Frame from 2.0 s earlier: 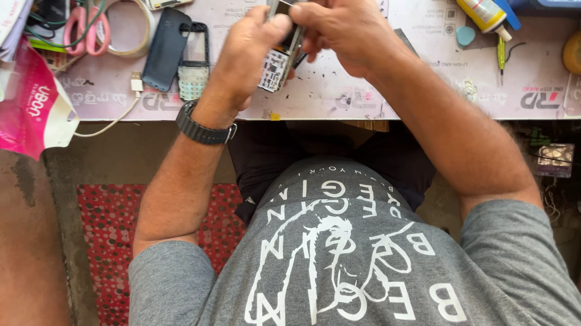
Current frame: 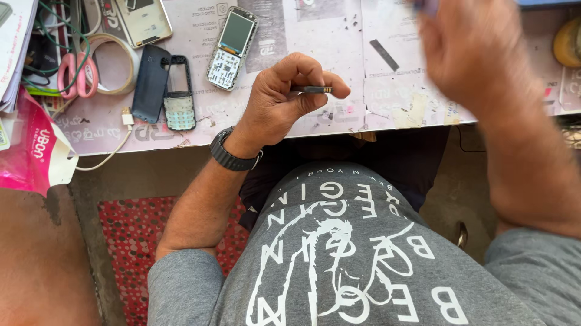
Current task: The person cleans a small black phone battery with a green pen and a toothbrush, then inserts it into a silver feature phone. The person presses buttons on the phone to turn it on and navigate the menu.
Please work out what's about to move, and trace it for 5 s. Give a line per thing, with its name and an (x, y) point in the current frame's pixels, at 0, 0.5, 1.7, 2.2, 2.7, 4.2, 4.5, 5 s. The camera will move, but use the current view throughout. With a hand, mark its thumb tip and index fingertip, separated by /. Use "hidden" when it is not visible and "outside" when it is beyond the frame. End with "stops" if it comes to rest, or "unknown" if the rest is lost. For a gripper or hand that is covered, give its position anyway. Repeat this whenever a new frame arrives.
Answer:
small black phone battery: (312, 90) (304, 95) (301, 66) (321, 26) (296, 39) (297, 97) (299, 101) (296, 105)
blue toothbrush: hidden (357, 81) (396, 79) (379, 70) stops
green pen-shaped cutter: hidden hidden hidden outside outside (359, 93) (362, 108) (354, 105)
left hand: (325, 98)/(322, 86) (326, 102)/(331, 88) (323, 63)/(320, 62) (344, 17)/(346, 6) (319, 33)/(322, 24) (293, 105)/(313, 106) (295, 110)/(313, 113) (293, 112)/(310, 113)

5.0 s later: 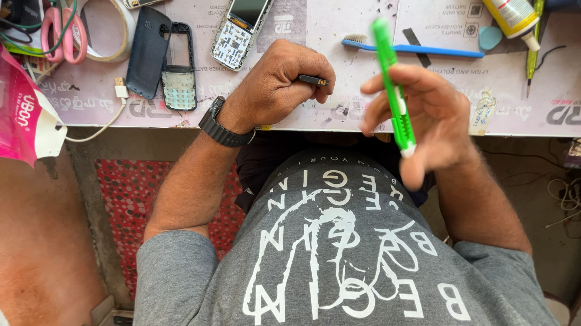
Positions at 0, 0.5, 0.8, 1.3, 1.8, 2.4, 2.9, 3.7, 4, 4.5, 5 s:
green pen-shaped cutter: (394, 89) (400, 114) (395, 108) (392, 107) (389, 105) (388, 107) (390, 106) stops
right hand: (407, 157)/(394, 83) (358, 105)/(364, 92) (354, 100)/(358, 86) (351, 100)/(353, 89) (351, 94)/(354, 84) (351, 94)/(355, 84) (351, 88)/(357, 80) (352, 87)/(357, 79) (352, 91)/(357, 81) stops

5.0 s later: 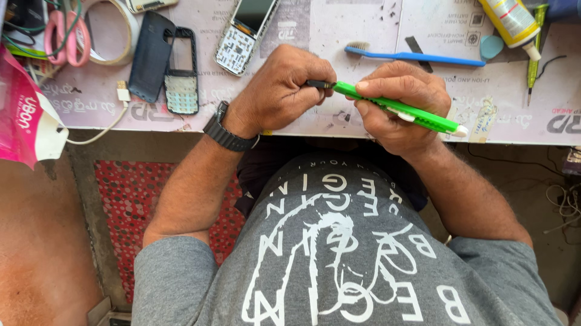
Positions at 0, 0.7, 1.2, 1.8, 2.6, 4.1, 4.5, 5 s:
small black phone battery: (319, 84) (318, 83) (316, 75) (323, 68) (324, 55) (305, 23) (320, 24) (315, 21)
green pen-shaped cutter: (399, 109) (394, 114) (403, 100) (399, 96) (405, 73) (399, 77) (384, 47) outside
left hand: (318, 91)/(327, 89) (317, 93)/(329, 93) (318, 82)/(326, 76) (348, 85)/(325, 52) (346, 76)/(336, 37) (343, 39)/(324, 16) (348, 44)/(325, 29) (344, 36)/(316, 28)
right hand: (357, 94)/(363, 87) (357, 92)/(359, 84) (362, 86)/(368, 76) (369, 84)/(372, 72) (369, 60)/(371, 49) (350, 74)/(364, 49) (344, 45)/(353, 19) (394, 26)/outside

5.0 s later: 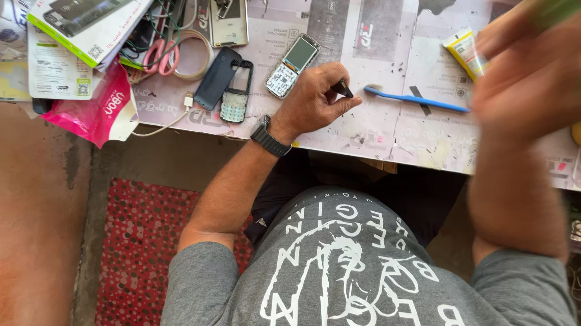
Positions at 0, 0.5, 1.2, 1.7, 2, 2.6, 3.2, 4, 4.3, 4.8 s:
small black phone battery: (342, 89) (342, 93) (336, 94) (336, 94) (336, 90) (340, 112) (334, 107) stops
green pen-shaped cutter: (554, 14) (416, 109) (462, 60) (464, 52) (466, 46) (407, 130) (388, 132) stops
left hand: (362, 102)/(343, 93) (358, 105)/(340, 93) (353, 103)/(332, 95) (357, 105)/(337, 97) (354, 102)/(334, 94) (353, 124)/(338, 115) (349, 116)/(336, 111) (348, 115)/(336, 109) (347, 115)/(336, 110) (345, 110)/(331, 107)
right hand: (405, 93)/(401, 75) (406, 100)/(411, 86) (512, 65)/(469, 56) (462, 79)/(420, 84) (467, 77)/(428, 71) (403, 123)/(393, 111) (366, 125)/(375, 116) (370, 122)/(371, 111) (368, 124)/(372, 114) (368, 127)/(369, 115)

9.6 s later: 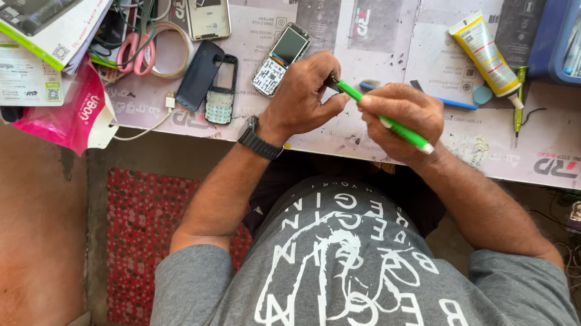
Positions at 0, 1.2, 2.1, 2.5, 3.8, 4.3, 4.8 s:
green pen-shaped cutter: (384, 116) (385, 105) (396, 109) (395, 107) (387, 114) (392, 114) (392, 113)
right hand: (367, 109)/(365, 99) (364, 99)/(366, 87) (377, 99)/(382, 88) (371, 99)/(376, 87) (370, 105)/(373, 92) stops

